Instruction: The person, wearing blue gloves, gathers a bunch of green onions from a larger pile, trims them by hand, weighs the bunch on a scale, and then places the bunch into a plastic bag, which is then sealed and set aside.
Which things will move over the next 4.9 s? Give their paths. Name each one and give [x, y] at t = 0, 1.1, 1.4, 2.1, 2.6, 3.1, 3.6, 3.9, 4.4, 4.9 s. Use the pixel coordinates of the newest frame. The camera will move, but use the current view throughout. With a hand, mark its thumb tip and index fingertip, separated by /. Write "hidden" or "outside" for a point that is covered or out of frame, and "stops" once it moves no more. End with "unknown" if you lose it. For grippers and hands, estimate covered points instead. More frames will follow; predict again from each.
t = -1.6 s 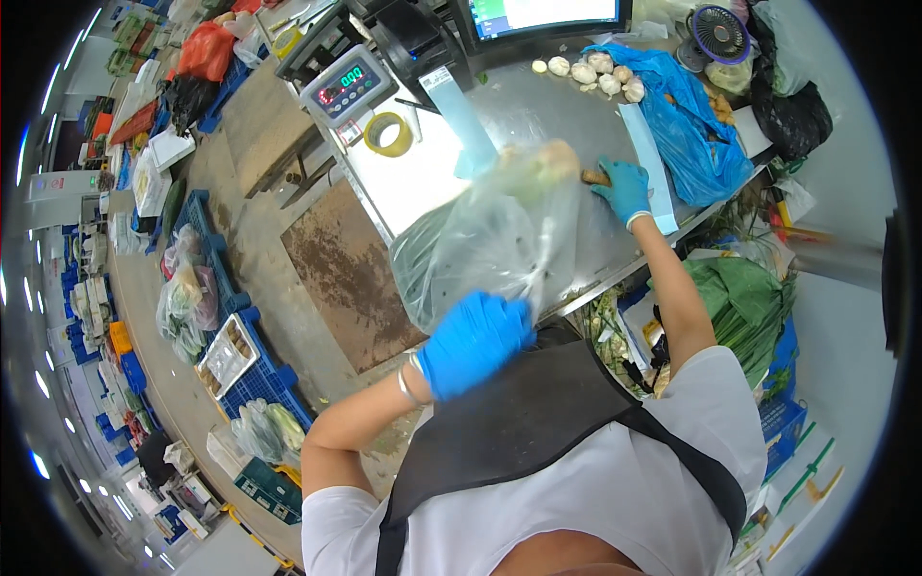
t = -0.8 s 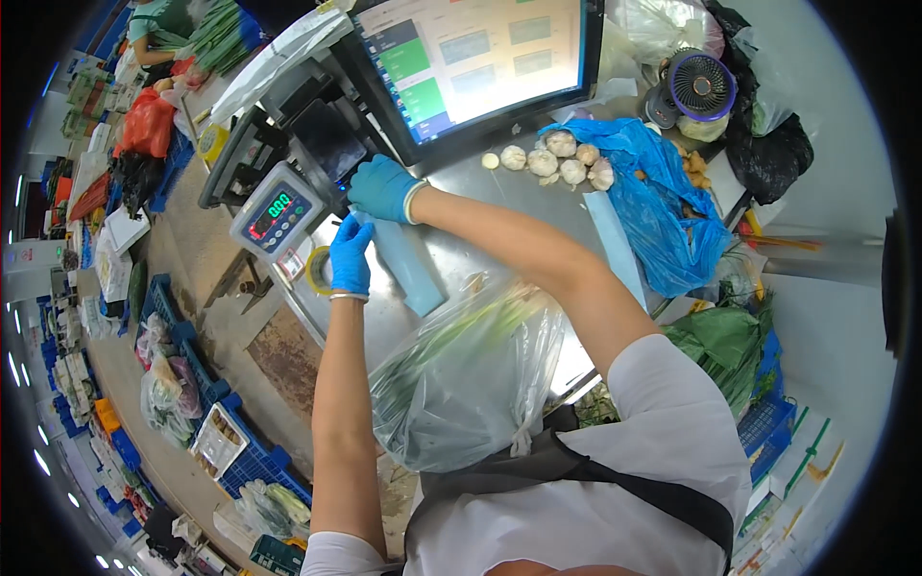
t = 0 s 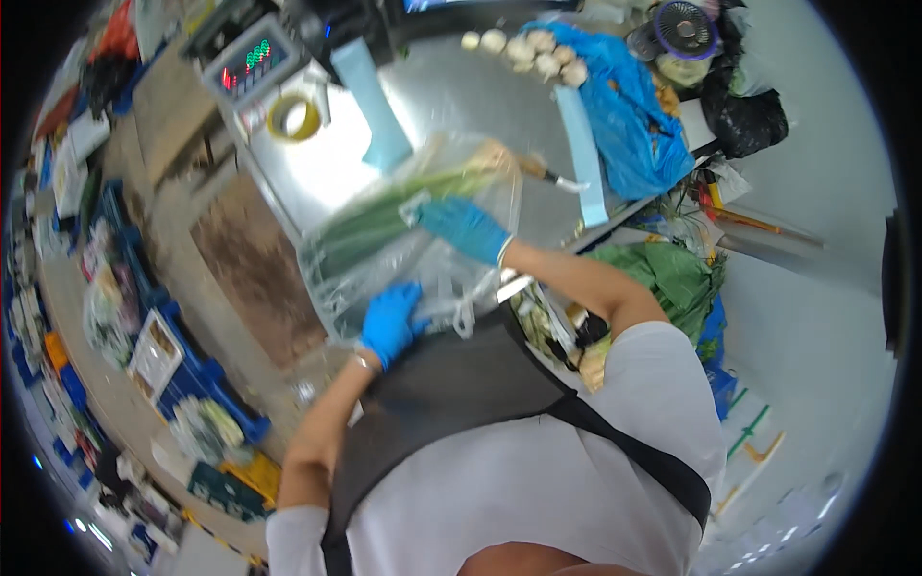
clear plastic bag of green onions: [403, 242] [276, 433] [175, 400] [100, 306] [100, 306] [100, 306] [100, 306] [100, 306] hidden hidden
left hand: [427, 322]/[420, 288] [229, 428]/[230, 413] [136, 403]/[135, 397] [230, 323]/[232, 320] [361, 365]/[368, 350] [508, 289]/[524, 267] [508, 287]/[527, 261] [508, 295]/[526, 267] [519, 296]/[534, 273] [593, 361]/[595, 353]
right hand: [447, 231]/[424, 218] [193, 334]/[190, 319] [216, 376]/[217, 361] [334, 405]/[338, 392] [447, 403]/[452, 392] [592, 370]/[590, 365] [597, 328]/[610, 347] [599, 333]/[607, 346] [608, 344]/[610, 347] [601, 353]/[606, 355]

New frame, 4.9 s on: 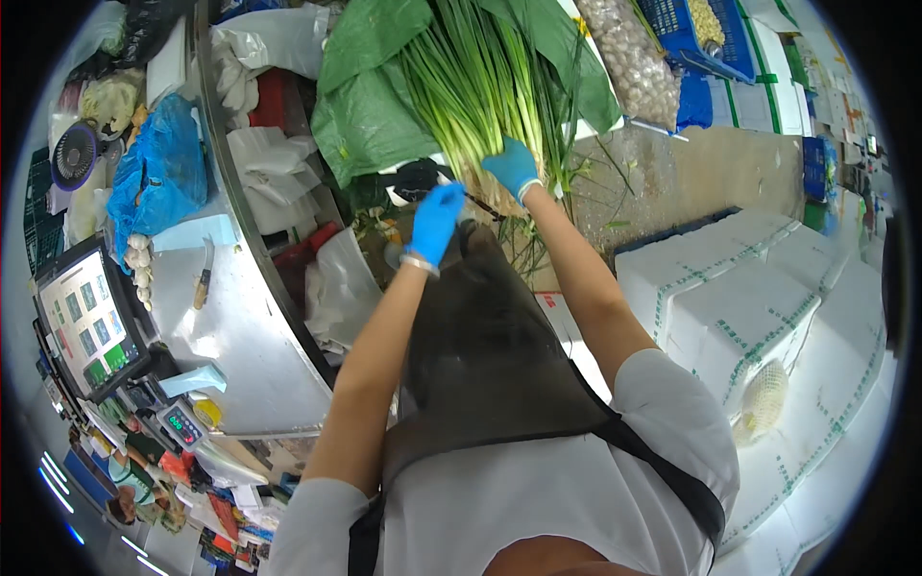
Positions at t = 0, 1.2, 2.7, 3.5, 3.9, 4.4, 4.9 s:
bunch of green onions: hidden [490, 95] [459, 132] [435, 148] [451, 157] [461, 164] [439, 161]
left hand: [456, 202]/[452, 188] [458, 171]/[477, 170] [488, 231]/[482, 211] [437, 226]/[450, 212] [459, 230]/[455, 213] [459, 224]/[462, 214] [454, 212]/[464, 202]
right hand: [477, 161]/[494, 145] [496, 166]/[496, 153] [484, 165]/[496, 170] [471, 182]/[470, 191] [458, 202]/[463, 203] [475, 211]/[477, 218] [505, 336]/[506, 336]

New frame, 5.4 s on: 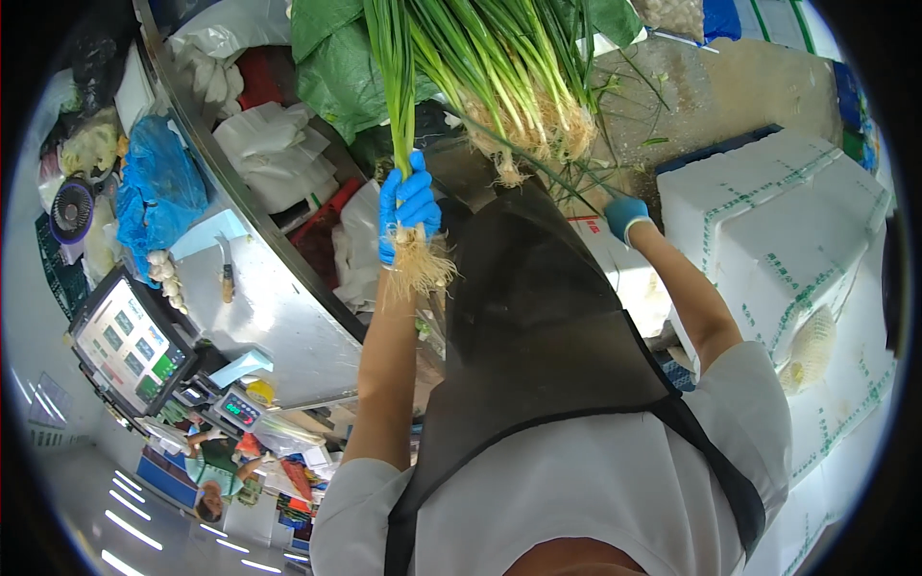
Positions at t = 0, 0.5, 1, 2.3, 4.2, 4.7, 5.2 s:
bunch of green onions: [398, 94] [415, 65] [421, 77] [432, 81] [441, 74] [400, 60] [424, 87]
left hand: [396, 173]/[421, 157] [427, 178]/[451, 178] [430, 165]/[455, 178] [470, 157]/[472, 136] [463, 144]/[471, 130] [428, 132]/[431, 119] [458, 170]/[462, 153]
right hand: [607, 218]/[606, 216] [434, 132]/[447, 142] [453, 171]/[463, 174] [486, 156]/[492, 150] [477, 142]/[477, 138] [506, 120]/[520, 110] [473, 220]/[481, 202]

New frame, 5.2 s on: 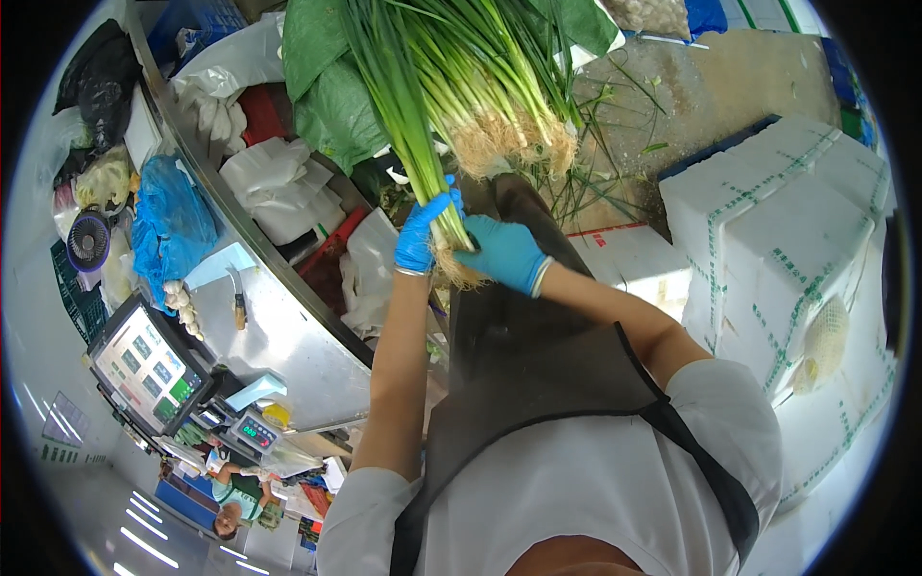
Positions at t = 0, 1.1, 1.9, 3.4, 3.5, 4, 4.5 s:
bunch of green onions: [403, 122] [405, 125] [402, 106] [414, 90] [410, 94] [373, 96] [417, 108]
loose green onion leaf: hidden hidden hidden [459, 71] [463, 85] [584, 111] hidden
left hand: [443, 198]/[448, 181] [443, 186]/[448, 170] [450, 176]/[458, 168] [460, 134]/[470, 132] [455, 136]/[464, 131] [409, 159]/[423, 144] [451, 168]/[461, 158]
right hand: [460, 245]/[468, 227] [547, 271]/[550, 269] [452, 153]/[462, 164] [471, 138]/[470, 135] [476, 144]/[475, 145] [584, 119]/[595, 112] [469, 177]/[480, 165]

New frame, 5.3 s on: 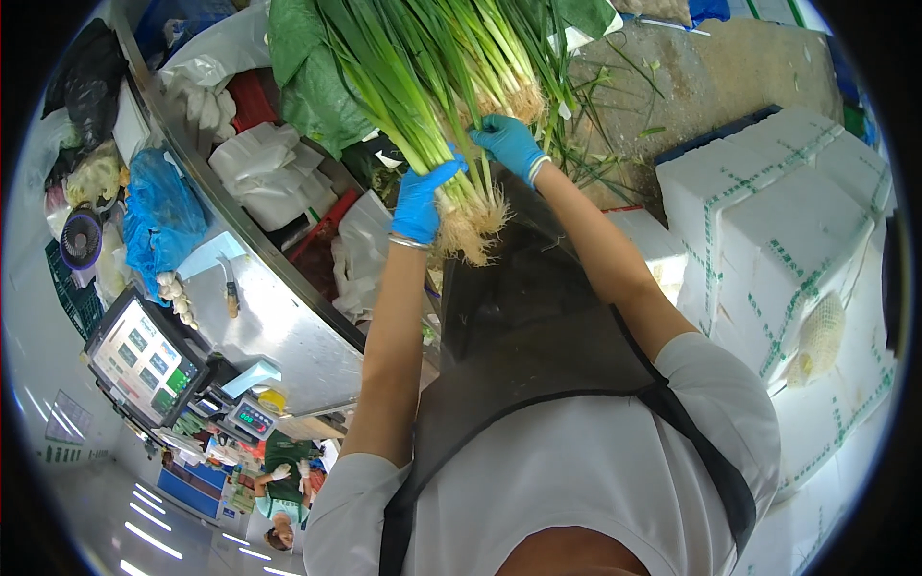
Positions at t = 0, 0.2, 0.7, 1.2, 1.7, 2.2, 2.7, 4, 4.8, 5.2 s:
bunch of green onions: [406, 115] [406, 106] [401, 110] [411, 116] [420, 118] [427, 120] [433, 125] [415, 145] [435, 113] [424, 91]
left hand: [452, 166]/[450, 149] [464, 162]/[456, 147] [436, 169]/[444, 152] [430, 174]/[441, 163] [444, 158]/[462, 142] [446, 167]/[458, 153] [446, 163]/[459, 143] [456, 208]/[448, 180] [493, 195]/[500, 182] [511, 189]/[506, 172]
right hand: [466, 136]/[475, 133] [448, 129]/[467, 114] [500, 120]/[492, 128] [446, 178]/[453, 178] [461, 163]/[465, 164] [495, 148]/[464, 155] [513, 162]/[506, 163] [479, 160]/[461, 159] [488, 153]/[473, 149] [468, 132]/[487, 130]

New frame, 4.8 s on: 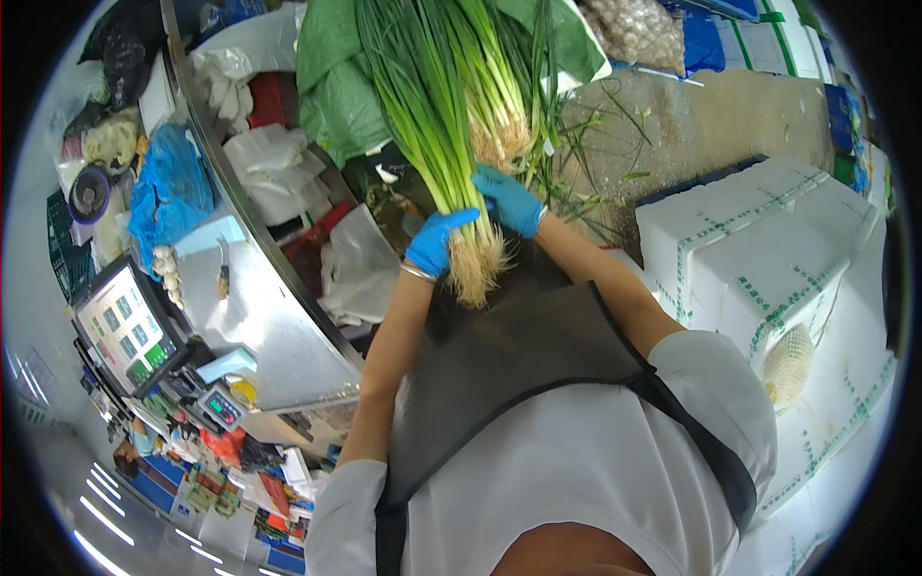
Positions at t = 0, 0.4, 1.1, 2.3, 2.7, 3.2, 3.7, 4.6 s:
bunch of green onions: [432, 137] [426, 117] [417, 164] [355, 455] [365, 397] [371, 402] [370, 402] [382, 359]
left hand: [473, 213]/[482, 204] [491, 211]/[488, 196] [451, 229]/[451, 214] [376, 421]/[368, 414] [390, 372]/[395, 364] [410, 397]/[411, 390] [449, 407]/[447, 401] [399, 428]/[398, 424]
right hand: [474, 177]/[462, 173] [459, 157]/[476, 158] [454, 146]/[447, 158] [345, 464]/[335, 444] [363, 426]/[365, 414] [373, 414]/[379, 406] [374, 422]/[378, 412] [340, 409]/[338, 401]

